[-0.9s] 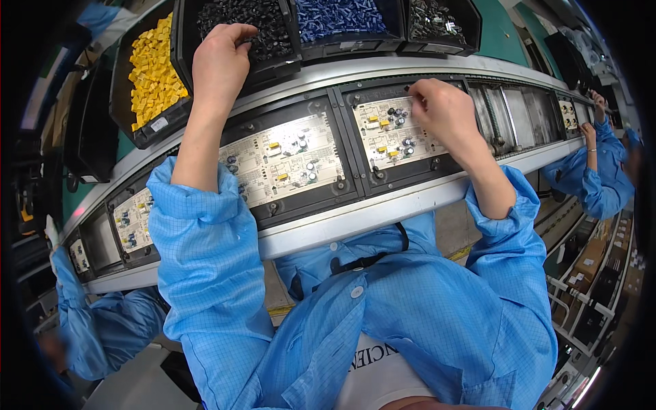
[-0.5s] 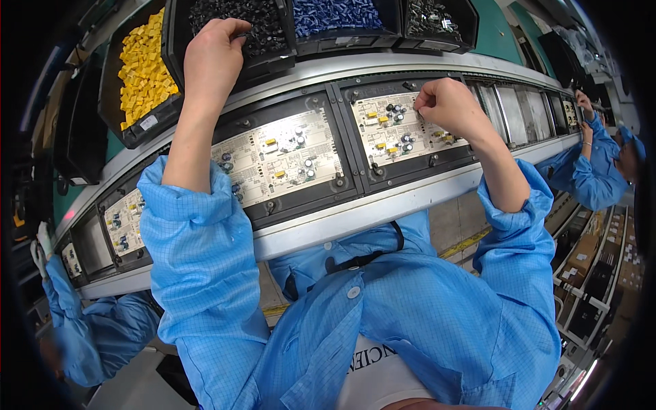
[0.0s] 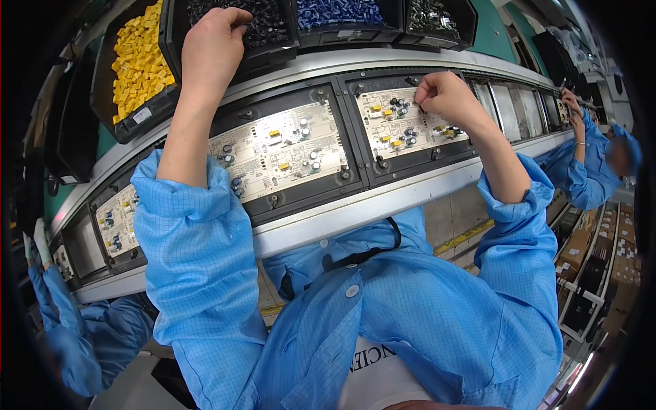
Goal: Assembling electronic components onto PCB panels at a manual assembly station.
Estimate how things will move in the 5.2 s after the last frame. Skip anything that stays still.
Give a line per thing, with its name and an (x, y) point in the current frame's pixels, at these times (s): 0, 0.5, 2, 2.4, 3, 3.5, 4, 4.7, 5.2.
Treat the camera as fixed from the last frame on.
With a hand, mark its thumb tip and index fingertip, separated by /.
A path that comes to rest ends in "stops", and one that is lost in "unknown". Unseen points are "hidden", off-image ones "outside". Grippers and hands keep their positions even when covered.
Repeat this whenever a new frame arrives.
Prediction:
black carrier tray with white PCB panel: (264, 156) (264, 156) (264, 156) (264, 156) (264, 156) (264, 156) (264, 156) (281, 151) (257, 157)
small black electronic component: (243, 25) (239, 27) (394, 131) hidden hidden hidden hidden hidden hidden
left hand: (239, 26)/(242, 15) (237, 27)/(240, 16) (388, 135)/(395, 130) (389, 133)/(400, 127) (403, 135)/(417, 128) (339, 130)/(351, 108) (315, 146)/(321, 129) (265, 170)/(263, 155) (136, 87)/(134, 73)
right hand: (425, 103)/(421, 100) (425, 104)/(422, 102) (414, 13)/(417, 13) (438, 32)/(432, 28) (444, 113)/(444, 115) (434, 135)/(438, 139) (437, 135)/(443, 138) (351, 202)/(346, 190) (321, 199)/(312, 193)

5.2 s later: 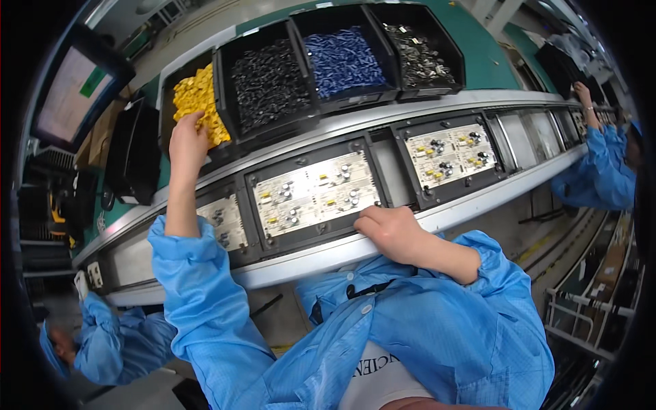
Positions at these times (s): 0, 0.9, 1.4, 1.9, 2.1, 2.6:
black carrier tray with white PCB panel: (315, 195) (282, 204) stops
left hand: (205, 126)/(203, 114) (209, 122)/(206, 120) (210, 125)/(209, 112) (213, 125)/(211, 122) (210, 122)/(206, 123) (238, 148)/(242, 139)
right hand: (370, 231)/(362, 225) (357, 151)/(359, 146) (339, 84)/(339, 72) (338, 55)/(338, 56) (347, 40)/(340, 41) (356, 47)/(344, 46)

